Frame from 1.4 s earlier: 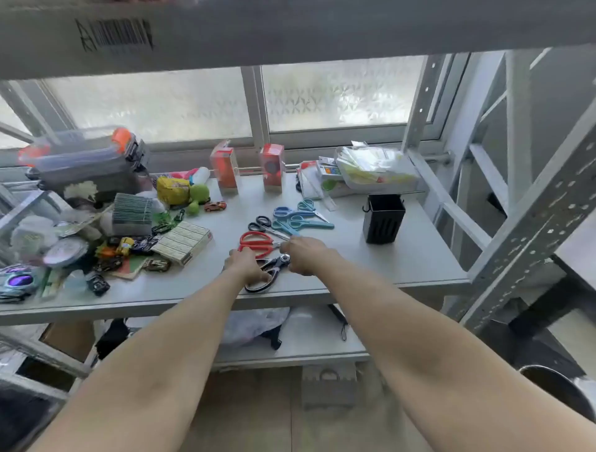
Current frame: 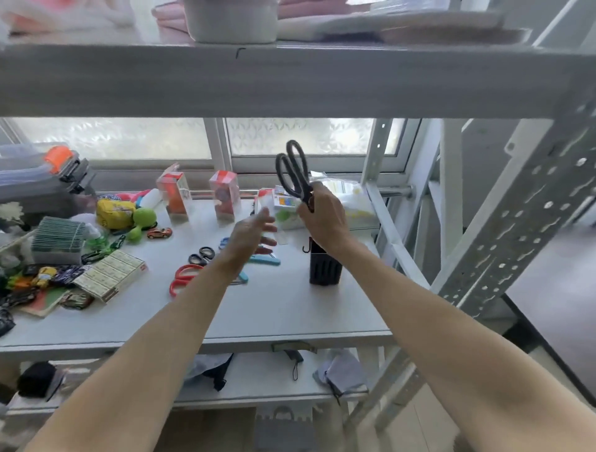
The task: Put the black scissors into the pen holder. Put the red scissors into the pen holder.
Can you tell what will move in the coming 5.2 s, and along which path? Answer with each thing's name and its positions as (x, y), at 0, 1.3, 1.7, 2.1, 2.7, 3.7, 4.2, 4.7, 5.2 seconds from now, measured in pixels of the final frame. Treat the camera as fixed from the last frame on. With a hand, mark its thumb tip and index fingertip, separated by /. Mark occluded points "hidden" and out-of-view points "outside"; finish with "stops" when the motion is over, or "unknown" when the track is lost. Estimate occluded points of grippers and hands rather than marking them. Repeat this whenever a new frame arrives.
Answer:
large black scissors: (298, 179) (316, 240) stops
red scissors: (188, 278) (188, 278) (188, 278) (188, 278) (193, 282) (312, 164) (335, 214) (324, 235) (329, 237)
left hand: (268, 211)/(277, 223) (322, 267)/(317, 243) (320, 269)/(311, 238) (209, 271)/(211, 265) (181, 279)/(173, 271) (301, 259)/(294, 234) (322, 263)/(318, 240) stops
right hand: (305, 203)/(305, 197) (324, 235)/(318, 231) (329, 213)/(324, 210) (225, 215)/(224, 218) (212, 287)/(209, 275) (305, 168)/(308, 159) (329, 214)/(327, 228) (328, 218)/(322, 244) (339, 213)/(329, 228)

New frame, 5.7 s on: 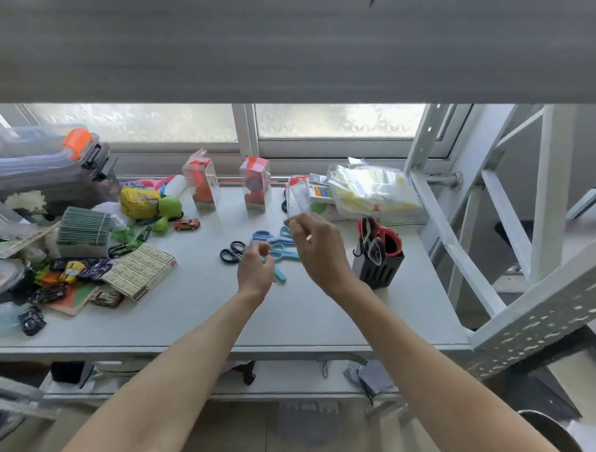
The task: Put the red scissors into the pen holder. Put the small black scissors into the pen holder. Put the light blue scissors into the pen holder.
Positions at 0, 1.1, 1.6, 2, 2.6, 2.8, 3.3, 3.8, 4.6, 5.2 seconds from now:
small black scissors: (235, 253) (257, 267) (381, 191) (425, 210) (395, 234) hidden hidden hidden hidden hidden
light blue scissors with blade cover: (277, 273) (277, 273) (277, 273) (277, 273) (277, 273) (277, 273) (277, 273) (264, 268) (375, 178) (413, 219)
black slotted pen holder: (377, 266) (377, 266) (377, 266) (384, 269) (386, 268) (384, 267) (371, 266) (371, 266) (371, 266) (396, 267)
left hand: (266, 257)/(269, 249) (250, 241)/(249, 250) (342, 260)/(334, 238) (372, 266)/(356, 233) (378, 262)/(365, 241) (377, 262)/(364, 241) (267, 256)/(270, 241) (252, 267)/(254, 259) (327, 251)/(324, 243) (382, 263)/(371, 234)
right hand: (296, 222)/(287, 227) (269, 275)/(271, 274) (366, 185)/(363, 193) (410, 205)/(406, 221) (398, 215)/(415, 251) (401, 219)/(405, 256) (304, 224)/(301, 238) (280, 282)/(276, 277) (358, 174)/(360, 176) (409, 206)/(407, 228)

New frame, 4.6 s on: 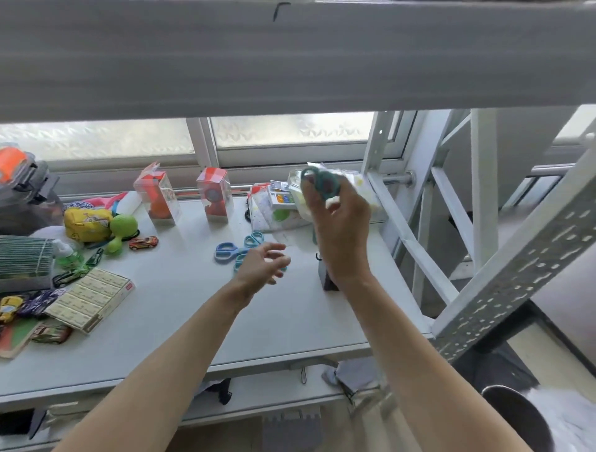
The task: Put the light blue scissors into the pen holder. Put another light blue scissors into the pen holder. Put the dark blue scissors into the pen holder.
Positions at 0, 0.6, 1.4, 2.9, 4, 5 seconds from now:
light blue scissors with blade cover: (321, 184) (368, 219) (346, 241) hidden hidden hidden
light blue scissors with blade cover: (241, 263) (241, 263) (241, 263) (320, 226) (353, 235) (360, 237)
black slotted pen holder: (327, 274) (350, 268) (345, 263) (345, 263) (346, 268) (338, 269)
left hand: (289, 258)/(286, 249) (343, 264)/(331, 237) (309, 267)/(299, 247) (275, 253)/(276, 248) (342, 265)/(330, 240) (219, 276)/(222, 257)
right hand: (306, 181)/(309, 182) (362, 207)/(363, 228) (364, 202)/(355, 207) (305, 221)/(311, 200) (359, 210)/(349, 234) (249, 262)/(240, 253)

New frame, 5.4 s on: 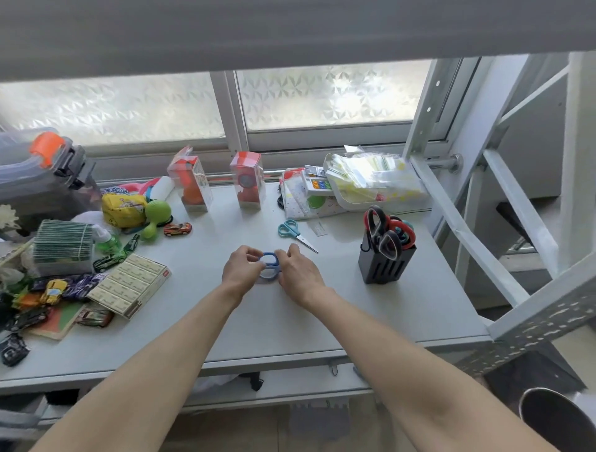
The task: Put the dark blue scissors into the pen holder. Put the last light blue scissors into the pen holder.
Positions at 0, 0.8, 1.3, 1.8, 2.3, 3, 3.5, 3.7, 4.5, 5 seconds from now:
dark blue scissors: (271, 265) (459, 211) (424, 197) (399, 215) (402, 231) stops
light blue scissors with bare blades: (295, 234) (295, 234) (295, 234) (295, 234) (295, 234) (293, 231) (292, 269) (301, 279) (477, 197) (413, 213)
black slotted pen holder: (385, 261) (385, 261) (391, 263) (389, 263) (387, 262) (385, 262) (385, 262) (385, 262) (394, 263) (398, 265)
left hand: (262, 264)/(259, 255) (362, 260)/(347, 235) (392, 262)/(374, 235) (392, 260)/(372, 235) (381, 269)/(366, 236) (277, 250)/(286, 227) (287, 269)/(279, 261) (297, 266)/(300, 272) (385, 265)/(366, 226) (392, 258)/(373, 232)
right hand: (286, 268)/(281, 253) (450, 196)/(438, 187) (412, 196)/(421, 210) (412, 201)/(394, 220) (419, 198)/(415, 206) (310, 251)/(306, 233) (315, 269)/(308, 259) (318, 280)/(313, 274) (473, 189)/(465, 186) (411, 208)/(408, 213)

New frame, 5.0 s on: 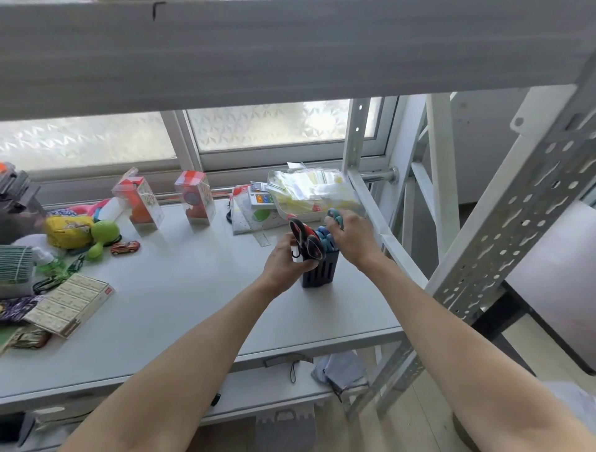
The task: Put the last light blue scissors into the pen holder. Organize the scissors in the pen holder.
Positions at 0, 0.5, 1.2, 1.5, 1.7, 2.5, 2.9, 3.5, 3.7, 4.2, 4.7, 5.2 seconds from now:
large black scissors: (307, 240) (307, 238) (295, 227) (298, 225) (299, 224) (288, 228) stops
dark blue scissors: (327, 238) (327, 238) (328, 236) (329, 233) (328, 236) (322, 241) (324, 239) (322, 238) (323, 242) (322, 243) (304, 235) (304, 235)
light blue scissors with bare blades: (334, 220) (323, 228) (328, 230) hidden hidden hidden hidden hidden hidden hidden hidden hidden
left hand: (316, 262)/(302, 239) (333, 259)/(298, 221) (316, 254)/(302, 222) (316, 252)/(305, 217) (316, 252)/(306, 215) (308, 256)/(299, 222) (317, 260)/(305, 229) (316, 255)/(308, 231) (313, 258)/(306, 230) (310, 261)/(304, 230) (298, 251)/(294, 205) (311, 260)/(295, 212)
right hand: (329, 216)/(330, 221) (328, 227)/(324, 224) (314, 254)/(307, 226) (312, 249)/(310, 230) (308, 253)/(306, 227) (317, 262)/(312, 229) (312, 256)/(314, 218) (312, 251)/(311, 227) (310, 257)/(308, 232) (312, 257)/(313, 229) (300, 246)/(296, 218) (305, 239)/(298, 221)

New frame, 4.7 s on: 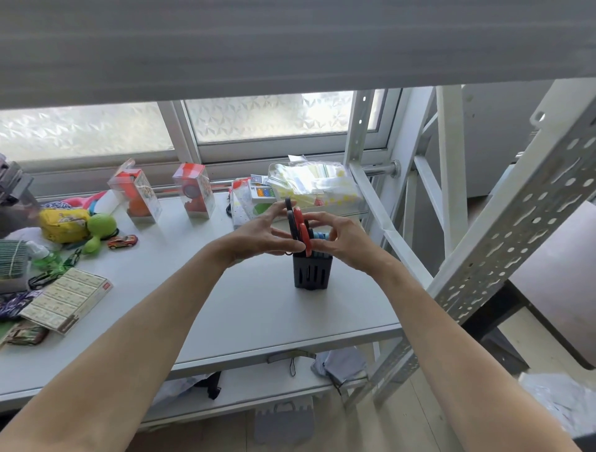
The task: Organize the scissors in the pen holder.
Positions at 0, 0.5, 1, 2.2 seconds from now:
large black scissors: (292, 224) (293, 228) (291, 227) (276, 219)
red scissors: (303, 230) (302, 229) (301, 227) (288, 223)
black slotted pen holder: (312, 268) (312, 268) (312, 268) (296, 256)
left hand: (303, 247)/(297, 200) (315, 256)/(298, 207) (315, 257)/(295, 209) (290, 269)/(281, 250)
right hand: (304, 242)/(300, 214) (309, 235)/(302, 216) (307, 236)/(303, 214) (306, 268)/(311, 248)

